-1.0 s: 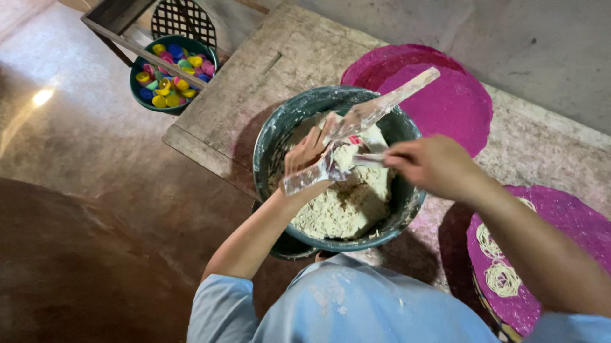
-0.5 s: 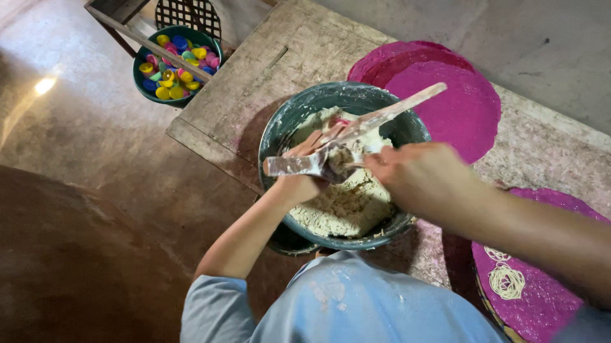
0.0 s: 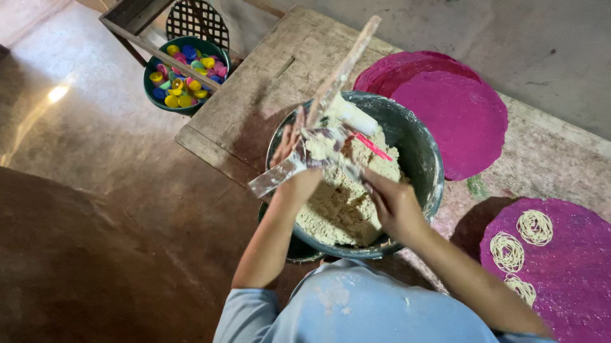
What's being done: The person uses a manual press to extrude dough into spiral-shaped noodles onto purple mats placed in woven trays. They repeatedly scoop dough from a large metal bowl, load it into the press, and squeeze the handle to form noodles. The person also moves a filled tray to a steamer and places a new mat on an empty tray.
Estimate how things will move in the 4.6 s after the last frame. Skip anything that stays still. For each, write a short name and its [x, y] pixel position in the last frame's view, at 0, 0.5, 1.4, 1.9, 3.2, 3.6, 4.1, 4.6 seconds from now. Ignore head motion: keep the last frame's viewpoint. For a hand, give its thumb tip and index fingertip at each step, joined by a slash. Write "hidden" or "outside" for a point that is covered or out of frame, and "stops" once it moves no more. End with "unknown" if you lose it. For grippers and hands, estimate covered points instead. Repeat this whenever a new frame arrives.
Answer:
metal hand noodle press: [310, 143] [306, 124] [551, 333] outside [592, 314] [580, 305] [567, 279] [573, 275]
metal spoon: [347, 167] [355, 183] [370, 232] stops
left hand: [316, 142]/[310, 121] [307, 134]/[302, 116] [520, 320]/[530, 309] [607, 331]/outside [520, 226]/[534, 213] [523, 220]/[543, 211] [499, 193]/[520, 204] [513, 183]/[543, 196]
right hand: [372, 189]/[362, 168] [375, 201]/[366, 182] outside outside outside outside [604, 323]/outside [610, 318]/[581, 332]

